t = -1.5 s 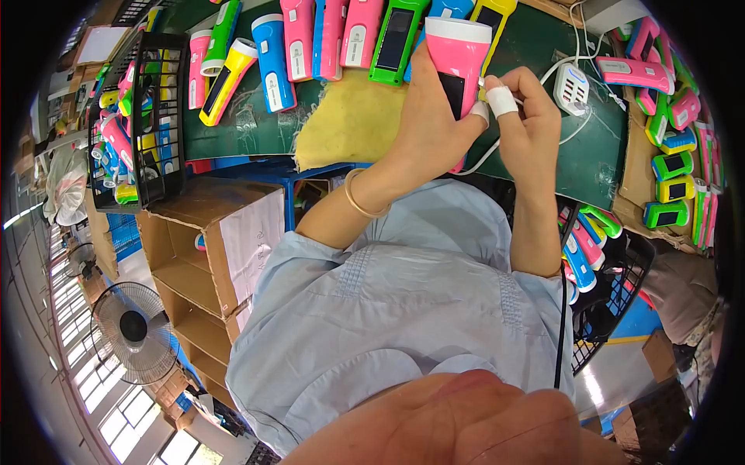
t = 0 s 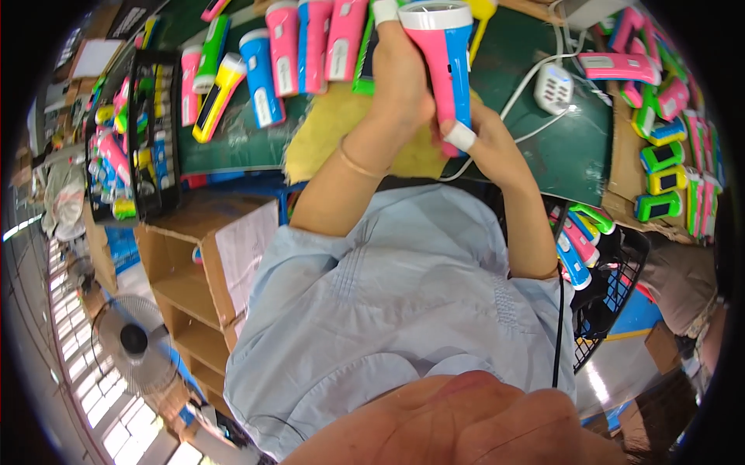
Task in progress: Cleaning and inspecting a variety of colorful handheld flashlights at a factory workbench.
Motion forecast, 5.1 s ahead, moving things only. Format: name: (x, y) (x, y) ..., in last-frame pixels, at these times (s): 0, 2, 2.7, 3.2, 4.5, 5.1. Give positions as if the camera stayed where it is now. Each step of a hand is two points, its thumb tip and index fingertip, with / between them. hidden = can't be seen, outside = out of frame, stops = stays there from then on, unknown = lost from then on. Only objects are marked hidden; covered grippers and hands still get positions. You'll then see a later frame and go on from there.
white charging cable: hidden hidden hidden hidden outside (516, 81)
left hand: (392, 3)/(446, 12) (566, 119)/(569, 70) (552, 139)/(564, 91) (514, 155)/(524, 110) outside (498, 4)/outside

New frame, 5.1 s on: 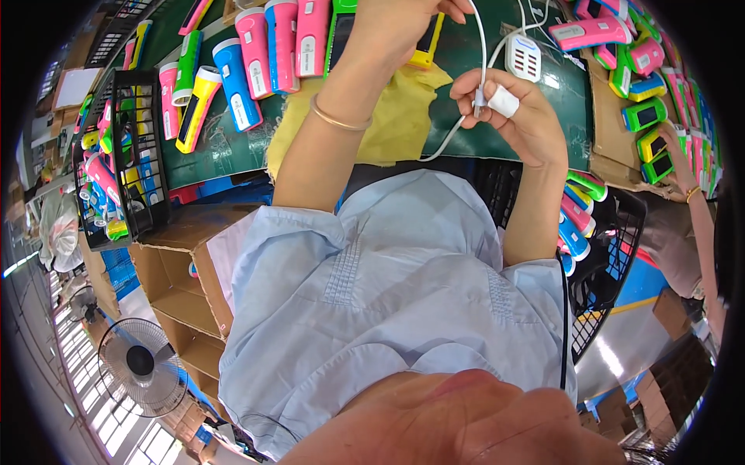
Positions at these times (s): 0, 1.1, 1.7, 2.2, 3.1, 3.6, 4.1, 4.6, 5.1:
white charging cable: (482, 49) (564, 30) (507, 14) (538, 65) (493, 75) (510, 100) (527, 110) (536, 92) (541, 75)
yellow and pink flashlight: (196, 14) (196, 14) (196, 14) (228, 7) (350, 5) (415, 120) (390, 99) (379, 33) (388, 56)
left hand: outside outside outside (437, 52)/(435, 13) (323, 41)/(348, 58) (442, 152)/(423, 88) (393, 59)/(415, 61) outside (382, 14)/(406, 12)
right hand: (487, 82)/(457, 88) (551, 78)/(541, 62) (552, 83)/(540, 67) (458, 76)/(449, 23) (393, 46)/(394, 40) (427, 143)/(424, 103) (455, 112)/(447, 106) (471, 81)/(459, 77) (435, 69)/(424, 55)

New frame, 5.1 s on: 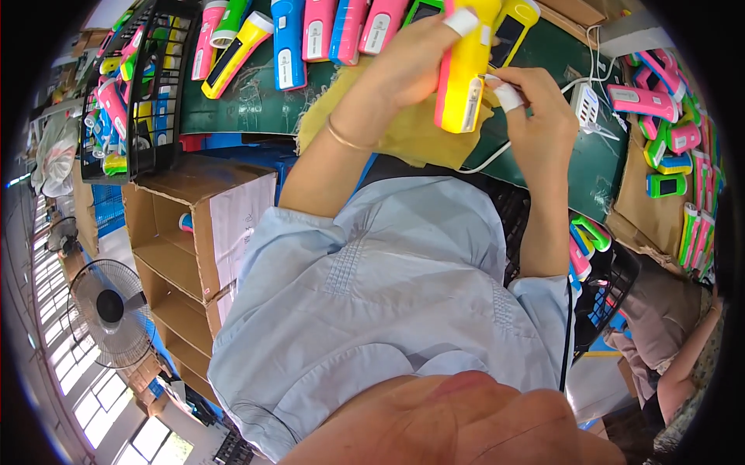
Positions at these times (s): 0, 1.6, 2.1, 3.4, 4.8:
white charging cable: (603, 133) (580, 145) (593, 135) (556, 134) (617, 132)
yellow and pink flashlight: (464, 60) (455, 100) (476, 104) (487, 86) hidden
left hand: (477, 19)/(495, 25) (471, 107)/(455, 64) (495, 128)/(476, 73) (445, 20)/(483, 51) outside
right hand: (507, 90)/(502, 74) (514, 137)/(501, 145) (502, 119)/(503, 121) (478, 107)/(459, 94) (567, 87)/(557, 64)

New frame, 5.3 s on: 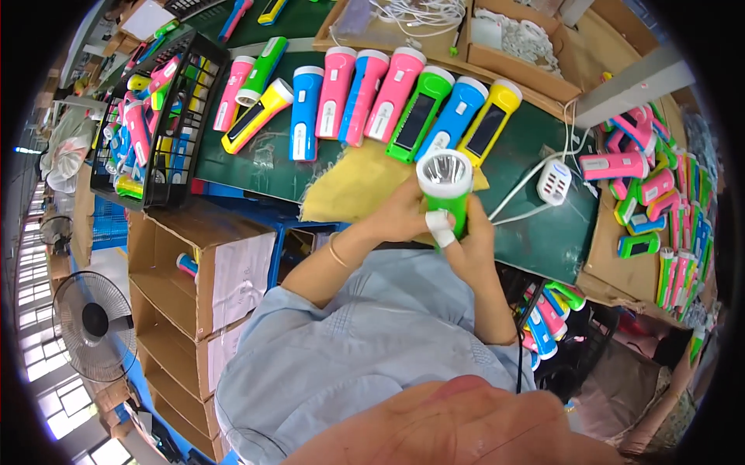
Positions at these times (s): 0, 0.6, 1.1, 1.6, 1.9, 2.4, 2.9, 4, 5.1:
white charging cable: (520, 216) (551, 226) (561, 211) (555, 216) (543, 217) (531, 222) (526, 223) (553, 216) (568, 213)
green and yellow flashlight: (445, 200) (461, 161) (436, 110) (456, 146) (455, 155) (439, 179) (428, 182) (448, 191) hidden
left hand: (457, 212)/(458, 169) (469, 121)/(487, 138) (467, 74)/(418, 30) (479, 121)/(483, 130) (450, 105)/(475, 120) (418, 142)/(468, 135) (407, 142)/(458, 140) (463, 212)/(453, 154) (140, 48)/(150, 43)
right hand: (439, 213)/(453, 188) (498, 212)/(498, 195) (504, 199)/(499, 185) (484, 172)/(484, 163) (459, 232)/(465, 212) (435, 247)/(460, 189) (425, 252)/(443, 203) (472, 202)/(477, 207) (525, 202)/(525, 175)

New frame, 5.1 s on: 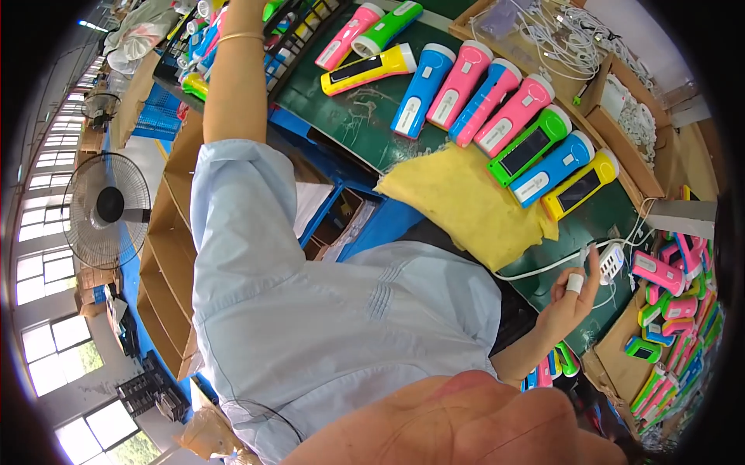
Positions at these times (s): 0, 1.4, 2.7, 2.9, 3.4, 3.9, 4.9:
white charging cable: (607, 300) (592, 254) (601, 276) (602, 280) (593, 301) (599, 303) (614, 308)
pink and blue flashlight: hidden outside outside outside (489, 23) (629, 261) (607, 414)
left hand: outside outside outside outside outside (524, 258)/(522, 262) (528, 274)/(535, 285)
right hand: (577, 272)/(587, 249) (556, 242)/(551, 234) (554, 238)/(549, 232) (554, 238)/(548, 233) (548, 245)/(544, 238) (573, 253)/(575, 234) (649, 364)/(642, 349)

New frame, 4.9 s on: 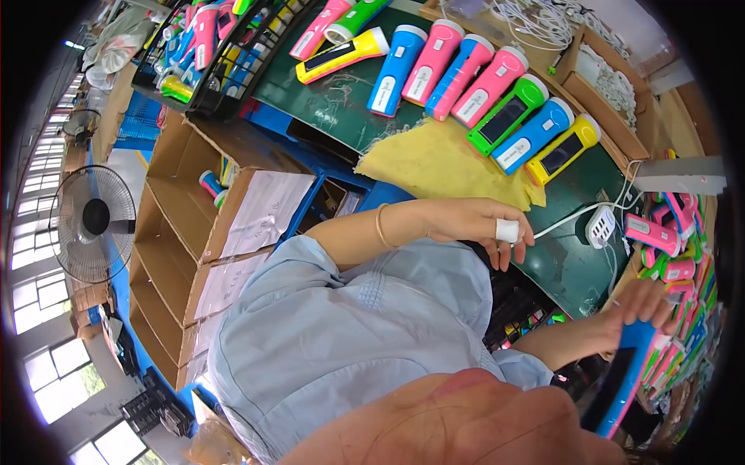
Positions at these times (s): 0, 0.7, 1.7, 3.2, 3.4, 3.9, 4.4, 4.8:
white charging cable: (612, 267) (594, 258) (597, 260) (574, 254) (579, 263) (590, 262) (594, 270) (597, 268)
pink and blue flashlight: (623, 374) (525, 249) (568, 183) (557, 266) (557, 241) (578, 235) (570, 225) (579, 221)
left hand: (520, 239)/(528, 251) (521, 237)/(528, 223) (571, 129)/(543, 61) (503, 281)/(537, 227) (501, 252)/(530, 202) (519, 229)/(529, 165) (522, 225)/(524, 163) (531, 177)/(524, 130)
right hand: (657, 321)/(648, 306) (548, 218)/(551, 204) (560, 226)/(555, 215) (496, 236)/(519, 205) (531, 239)/(532, 223) (540, 239)/(532, 246) (532, 214)/(536, 226) (552, 234)/(545, 235)

